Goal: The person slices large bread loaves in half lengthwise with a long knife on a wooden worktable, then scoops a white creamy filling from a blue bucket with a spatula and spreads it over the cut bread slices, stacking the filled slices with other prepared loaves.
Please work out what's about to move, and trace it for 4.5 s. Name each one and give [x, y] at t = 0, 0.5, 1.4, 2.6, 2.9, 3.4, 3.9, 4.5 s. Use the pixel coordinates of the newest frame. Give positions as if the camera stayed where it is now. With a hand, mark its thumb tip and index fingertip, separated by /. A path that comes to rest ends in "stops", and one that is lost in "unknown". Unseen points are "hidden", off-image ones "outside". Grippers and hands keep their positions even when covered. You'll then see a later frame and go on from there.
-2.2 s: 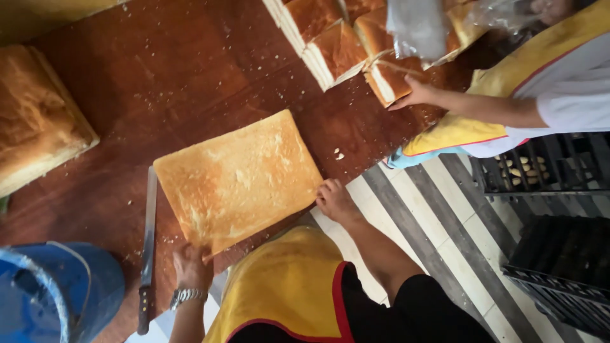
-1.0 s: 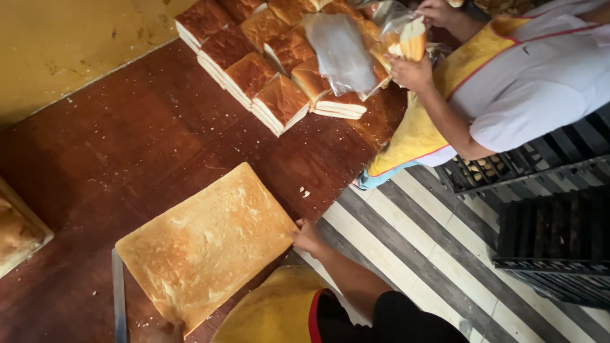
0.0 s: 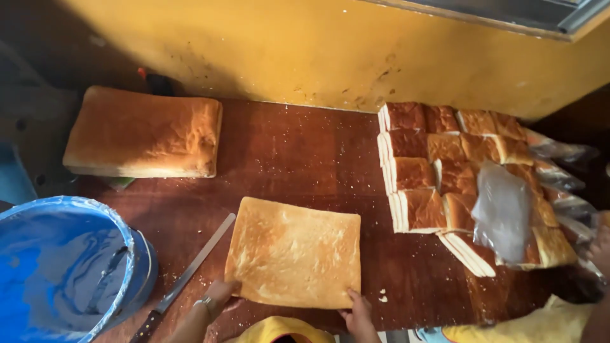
flat golden bread slice: [295, 254] [301, 213] stops
left hand: [240, 281]/[242, 288] [256, 250]/[261, 252] [244, 300]/[252, 290] [211, 289]/[208, 291] [210, 244]/[175, 226] [224, 230]/[187, 215] stops
right hand: [350, 289]/[349, 287] [350, 251]/[344, 252] [322, 285]/[326, 279] [306, 282]/[306, 276] [298, 291]/[297, 286] [318, 64]/[313, 52] outside outside

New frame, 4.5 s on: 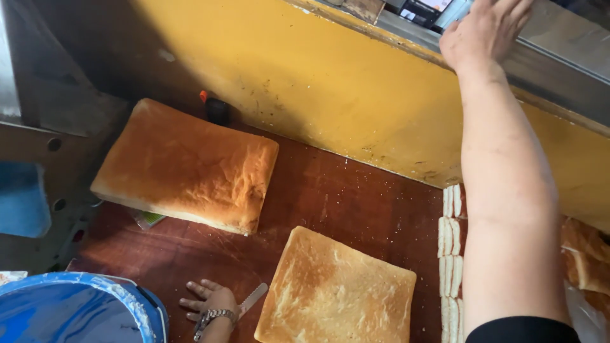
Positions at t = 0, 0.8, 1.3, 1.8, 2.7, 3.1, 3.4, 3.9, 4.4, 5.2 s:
flat golden bread slice: [337, 293] [337, 293] [337, 293] [337, 293] [337, 293] [337, 293] [337, 293] [337, 293] [317, 325] [347, 255]
left hand: [243, 310]/[201, 279] [244, 305]/[203, 278] [245, 309]/[203, 281] [247, 307]/[203, 280] [247, 309]/[205, 279] [244, 307]/[203, 280] [245, 307]/[201, 283] [216, 308]/[200, 298] outside [261, 303]/[248, 288]
right hand: [463, 31]/outside [415, 70]/[450, 14] [416, 71]/[452, 9] [416, 68]/[457, 15] [466, 18]/outside [427, 84]/[435, 50] [341, 277]/[340, 280] outside outside [331, 338]/[325, 332]

